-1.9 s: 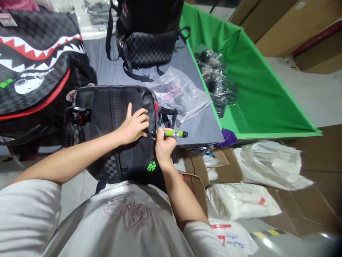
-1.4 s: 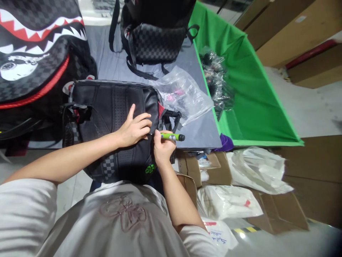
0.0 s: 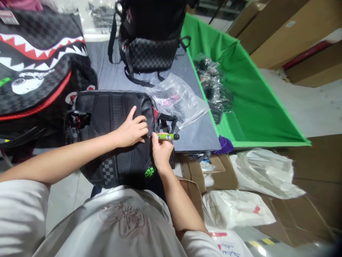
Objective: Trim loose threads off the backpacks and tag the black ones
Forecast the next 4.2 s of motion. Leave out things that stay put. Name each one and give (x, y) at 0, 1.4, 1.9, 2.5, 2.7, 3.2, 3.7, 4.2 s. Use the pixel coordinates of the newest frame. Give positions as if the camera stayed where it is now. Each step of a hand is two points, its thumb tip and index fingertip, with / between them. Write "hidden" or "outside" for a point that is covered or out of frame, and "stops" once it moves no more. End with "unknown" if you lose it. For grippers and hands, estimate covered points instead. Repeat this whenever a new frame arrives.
black checkered shark backpack: (115, 137) (124, 166) (124, 163) (123, 160) (121, 160) stops
green thread trimmer pen: (165, 136) (136, 169) (142, 160) (138, 141) (136, 142) (133, 144) stops
left hand: (145, 138)/(143, 133) (127, 133)/(133, 103) (127, 135)/(140, 107) (128, 132)/(129, 103) (128, 131)/(129, 105) (127, 130)/(129, 107) stops
right hand: (153, 132)/(153, 136) (133, 161)/(125, 161) (131, 157)/(130, 143) (131, 145)/(128, 141) (133, 145)/(128, 142) (129, 146)/(122, 145) (130, 145)/(122, 143) (129, 144)/(122, 142)

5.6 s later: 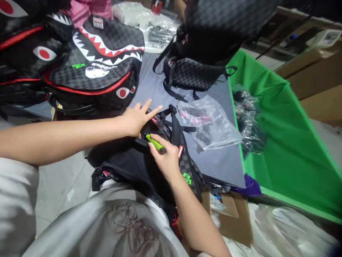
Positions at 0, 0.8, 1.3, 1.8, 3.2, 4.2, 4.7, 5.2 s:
black checkered shark backpack: (144, 163) (148, 162) (145, 163) (141, 158) (141, 158) (140, 158) stops
green thread trimmer pen: (156, 143) (153, 142) (178, 124) (146, 114) (148, 132) (144, 133) (147, 135) (144, 134)
left hand: (141, 139)/(161, 107) (136, 133)/(158, 108) (138, 129)/(150, 104) (135, 133)/(145, 102) (134, 125)/(147, 104) stops
right hand: (151, 143)/(148, 137) (148, 141)/(146, 135) (163, 132)/(162, 120) (142, 128)/(138, 112) (145, 135)/(143, 130) (143, 134)/(138, 130) (144, 135)/(138, 130) (147, 137)/(136, 132)

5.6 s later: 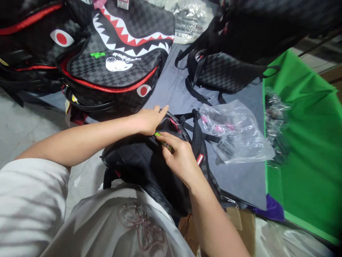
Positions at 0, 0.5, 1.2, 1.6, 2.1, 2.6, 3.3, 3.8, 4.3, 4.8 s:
green thread trimmer pen: (165, 142) (166, 144) (168, 144) (167, 143) (165, 143) (322, 187) (251, 168) (253, 173) (236, 175) (237, 177)
right hand: (168, 147)/(155, 138) (169, 149)/(156, 140) (168, 148)/(156, 139) (168, 148)/(157, 138) (167, 147)/(156, 137) (299, 182)/(298, 175) (232, 155)/(229, 152) (238, 157)/(233, 154) (238, 157)/(238, 159) (244, 161)/(244, 162)

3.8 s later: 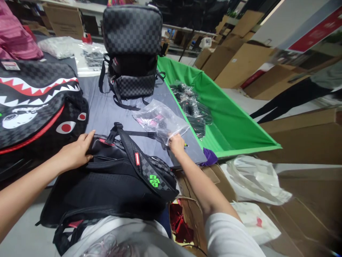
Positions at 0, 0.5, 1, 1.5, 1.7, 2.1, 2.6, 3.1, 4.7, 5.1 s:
black checkered shark backpack: (107, 184) (106, 187) (105, 186) (108, 189) (101, 195) (102, 188) (105, 186) (108, 188) (108, 19) outside
green thread trimmer pen: (183, 144) (176, 152) (177, 152) (171, 157) (143, 166) (132, 159) (124, 155) hidden hidden hidden
small pink and black tag: hidden hidden (174, 141) (151, 152) (124, 161) (105, 149) hidden hidden hidden hidden
left hand: (92, 153)/(94, 130) (92, 153)/(94, 130) (92, 153)/(94, 130) (114, 155)/(113, 137) (116, 161)/(118, 161) (78, 171)/(69, 153) (78, 176)/(70, 156) (76, 172)/(71, 154) unknown
right hand: (170, 139)/(168, 138) (170, 139)/(171, 140) (174, 139)/(174, 140) (159, 153)/(156, 151) (126, 164)/(124, 154) (108, 148)/(108, 147) (101, 162)/(100, 166) (81, 160)/(80, 164) (148, 117)/(138, 107) (152, 83)/(142, 82)

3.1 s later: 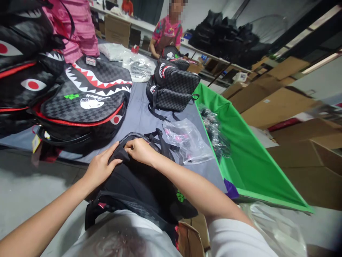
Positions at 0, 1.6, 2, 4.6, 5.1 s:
black checkered shark backpack: (139, 182) (309, 33) outside (210, 64) (210, 64)
black checkered shark backpack: (88, 99) (88, 99) (88, 99) (82, 103) (110, 38)
right hand: (127, 149)/(124, 152) (242, 137)/(221, 125) (209, 104)/(199, 100) unknown

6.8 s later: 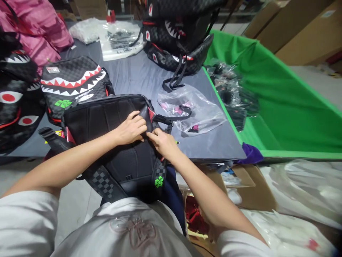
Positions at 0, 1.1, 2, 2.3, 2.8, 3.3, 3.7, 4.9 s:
green thread trimmer pen: hidden (172, 130) (171, 162) (168, 150) (162, 130) (156, 108) (161, 141) (164, 138)
black checkered shark backpack: (113, 146) (112, 140) (111, 138) (115, 140) (113, 136) (113, 135) (109, 131) (106, 132)
left hand: (144, 137)/(143, 131) (145, 135)/(142, 131) (139, 133)/(140, 125) (141, 135)/(138, 133) (141, 132)/(139, 131) (134, 131)/(135, 127) (158, 151)/(156, 150) (145, 137)/(142, 138)
right hand: (152, 137)/(147, 133) (149, 134)/(148, 134) (150, 147)/(151, 137) (152, 138)/(150, 138) (146, 133)/(144, 135) (135, 100)/(133, 104) (163, 124)/(164, 114) (152, 131)/(153, 138)

